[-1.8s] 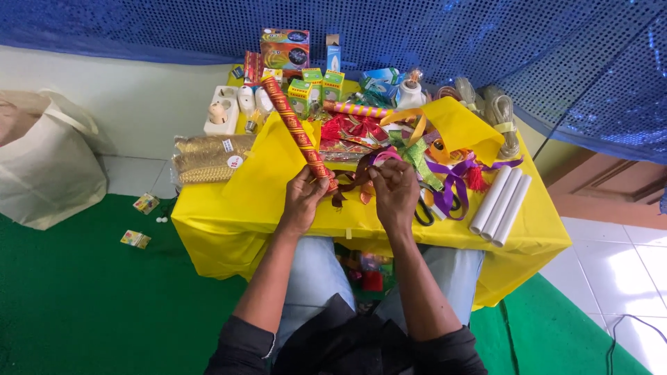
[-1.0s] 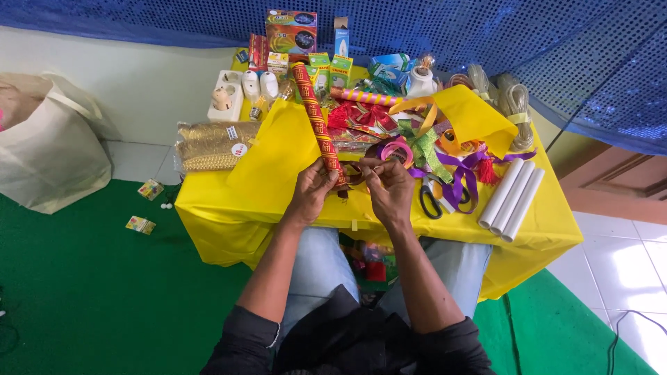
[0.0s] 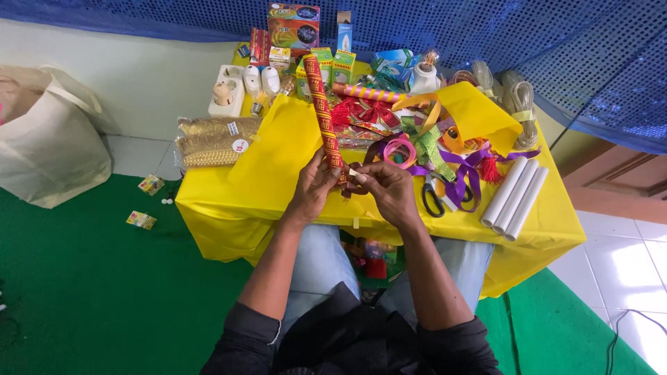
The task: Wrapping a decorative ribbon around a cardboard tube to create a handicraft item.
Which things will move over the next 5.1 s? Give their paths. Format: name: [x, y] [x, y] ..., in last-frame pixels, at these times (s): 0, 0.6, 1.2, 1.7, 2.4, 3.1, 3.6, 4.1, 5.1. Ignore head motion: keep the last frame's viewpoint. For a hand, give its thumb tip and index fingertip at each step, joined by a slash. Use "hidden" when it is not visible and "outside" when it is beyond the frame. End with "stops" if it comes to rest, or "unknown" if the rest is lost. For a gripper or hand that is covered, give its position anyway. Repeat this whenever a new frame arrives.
red and gold decorated tube: [326, 119] [334, 121] [335, 122] [336, 124] [336, 123] [332, 119] [326, 117] [330, 117] [340, 124]
dark brown ribbon: [353, 183] [352, 190] [351, 191] [351, 190] [355, 192] [358, 194] [358, 193] [361, 194] [365, 197]
small piece of cream tape: [353, 173] [348, 176] [345, 180] [343, 182] [345, 181] [346, 181] [343, 177] [346, 182] [350, 185]
left hand: [339, 169]/[333, 140] [343, 175]/[339, 142] [341, 175]/[338, 143] [342, 174]/[338, 142] [341, 175]/[340, 143] [347, 179]/[338, 139] [343, 176]/[339, 145] [346, 181]/[341, 145] [353, 187]/[353, 152]
right hand: [356, 175]/[353, 168] [355, 180]/[351, 176] [353, 184]/[343, 176] [357, 183]/[345, 178] [359, 182]/[346, 180] [357, 181]/[354, 173] [354, 174]/[351, 168] [363, 177]/[358, 172] [361, 178]/[354, 176]

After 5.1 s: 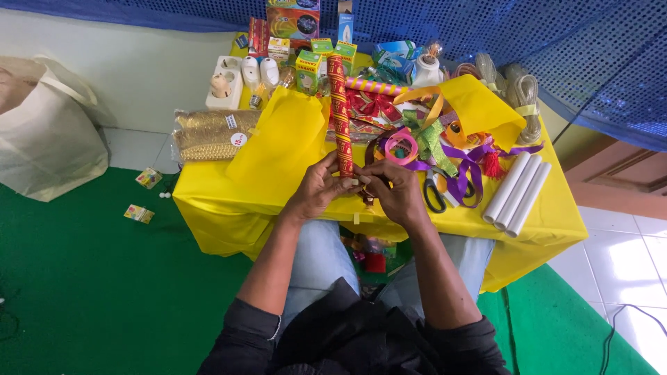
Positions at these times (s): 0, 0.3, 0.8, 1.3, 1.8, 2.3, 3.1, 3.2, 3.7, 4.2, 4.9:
red and gold decorated tube: [341, 119] [340, 119] [341, 122] [314, 119] [302, 123] [302, 124] [308, 88] [308, 68] outside outside [303, 4]
dark brown ribbon: [366, 194] [366, 194] [366, 196] [363, 187] [351, 183] [352, 181] [364, 164] [366, 153] [382, 99] [395, 113] [382, 98]
small piece of cream tape: [351, 181] [352, 183] [352, 183] [340, 174] [336, 169] [342, 172] [372, 128] [375, 106] outside outside [410, 20]
left hand: [354, 183]/[354, 147] [354, 183]/[355, 148] [354, 185]/[352, 147] [343, 177]/[337, 144] [338, 172]/[330, 142] [340, 171]/[337, 147] [366, 129]/[362, 120] [366, 105]/[361, 98] outside outside [390, 26]/[385, 12]
right hand: [362, 174]/[355, 172] [361, 175]/[357, 172] [359, 177]/[355, 174] [364, 176]/[361, 168] [342, 183]/[342, 171] [344, 177]/[345, 173] [376, 145]/[385, 127] [377, 145]/[385, 128] [355, 132]/[375, 100] [406, 129]/[393, 148] [380, 118]/[385, 93]

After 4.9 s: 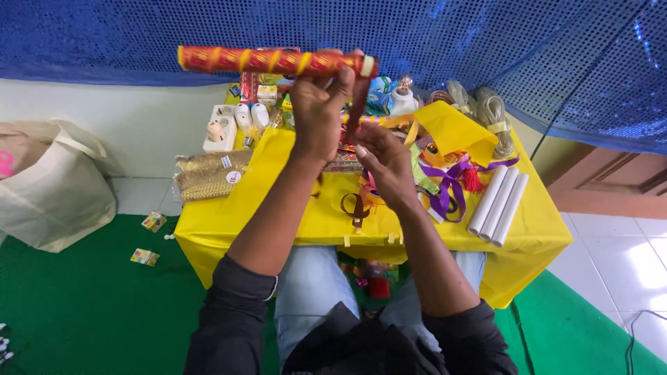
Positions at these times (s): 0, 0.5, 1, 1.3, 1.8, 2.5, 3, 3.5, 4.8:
red and gold decorated tube: [277, 61] [297, 99] [301, 115] [302, 121] [306, 138] [309, 143] [310, 143] [309, 139] [291, 134]
dark brown ribbon: [354, 129] [365, 148] [359, 153] [359, 156] [366, 170] [372, 179] [374, 173] [381, 167] [355, 175]
small piece of cream tape: [367, 66] [369, 98] [366, 117] [368, 123] [368, 143] hidden hidden hidden hidden
left hand: [351, 72]/[346, 61] [359, 102]/[351, 90] [355, 116]/[355, 107] [357, 126]/[350, 108] [360, 144]/[351, 126] [360, 166]/[359, 149] [360, 168]/[359, 154] [360, 161]/[355, 151] [343, 146]/[340, 138]
right hand: [356, 147]/[359, 125] [358, 149]/[349, 154] [354, 164]/[350, 178] [355, 168]/[350, 180] [373, 157]/[364, 165] [390, 146]/[368, 154] [404, 145]/[377, 155] [408, 147]/[385, 144] [404, 149]/[404, 142]

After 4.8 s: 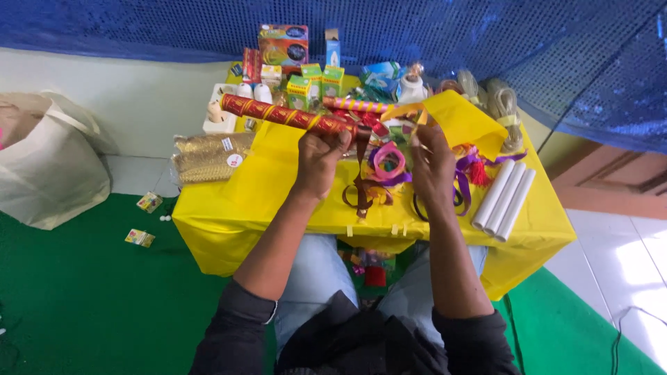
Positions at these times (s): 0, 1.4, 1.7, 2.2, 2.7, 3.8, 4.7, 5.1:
red and gold decorated tube: [296, 119] [313, 147] [318, 155] [314, 155] [300, 144] [314, 165] [317, 164] [314, 159]
dark brown ribbon: [362, 165] [378, 171] [376, 166] [381, 165] [360, 164] [373, 174] [368, 184] [365, 180]
left hand: [350, 134]/[348, 125] [362, 155]/[354, 141] [368, 173]/[363, 159] [366, 173]/[360, 156] [356, 145]/[346, 138] [360, 183]/[358, 164] [364, 184]/[359, 165] [365, 167]/[355, 151]
right hand: [414, 140]/[413, 132] [380, 142]/[369, 150] [390, 141]/[380, 146] [408, 150]/[385, 154] [384, 166]/[379, 141] [390, 166]/[387, 156] [381, 179]/[379, 161] [364, 186]/[362, 181]

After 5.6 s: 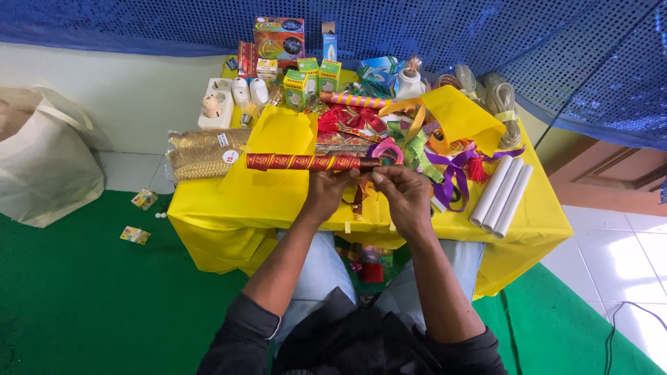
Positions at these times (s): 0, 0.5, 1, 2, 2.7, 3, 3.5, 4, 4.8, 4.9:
red and gold decorated tube: [314, 162] [313, 167] [315, 166] [377, 121] [382, 127] [385, 125] [392, 124] [387, 126] [392, 130] [392, 130]
dark brown ribbon: [365, 176] [365, 178] [365, 185] [360, 191] [366, 194] [368, 195] [369, 190] [371, 195] [376, 204] [376, 204]
left hand: [357, 170]/[352, 153] [362, 178]/[359, 162] [365, 184]/[362, 166] [372, 174]/[371, 155] [377, 187]/[383, 165] [377, 185]/[386, 166] [376, 181]/[382, 163] [374, 184]/[386, 166] [375, 194]/[392, 180] [376, 194]/[391, 181]
right hand: [374, 175]/[375, 165] [378, 178]/[381, 154] [375, 182]/[381, 164] [366, 160]/[374, 141] [372, 167]/[377, 149] [379, 164]/[379, 146] [370, 163]/[378, 141] [377, 166]/[379, 142] [385, 172]/[382, 149] [385, 172]/[383, 150]

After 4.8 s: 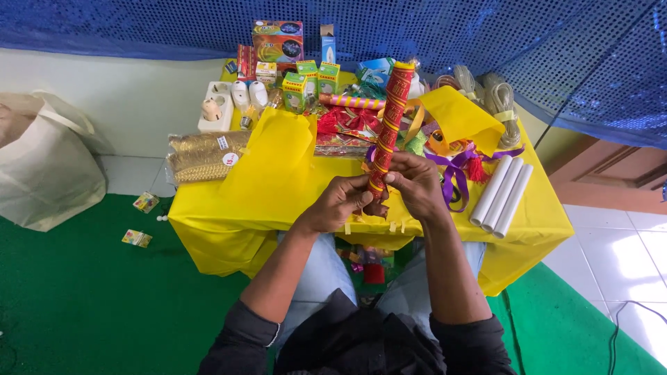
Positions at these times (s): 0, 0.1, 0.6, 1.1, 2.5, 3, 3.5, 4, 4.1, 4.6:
red and gold decorated tube: [390, 131] [390, 131] [342, 122] [317, 137] [333, 143] [332, 144] [328, 145] stops
dark brown ribbon: [375, 205] [375, 205] [359, 194] [357, 192] [358, 200] stops
left hand: [374, 196]/[390, 182] [374, 196]/[390, 183] [356, 178]/[363, 158] [342, 180]/[348, 160] [350, 191]/[360, 172] [352, 191]/[361, 166] [362, 198]/[362, 168] [361, 195]/[357, 171] stops
right hand: [384, 174]/[381, 151] [384, 174]/[382, 151] [392, 179]/[384, 171] [368, 196]/[367, 186] [371, 194]/[371, 195] [372, 193]/[370, 194] [370, 197]/[371, 197] stops

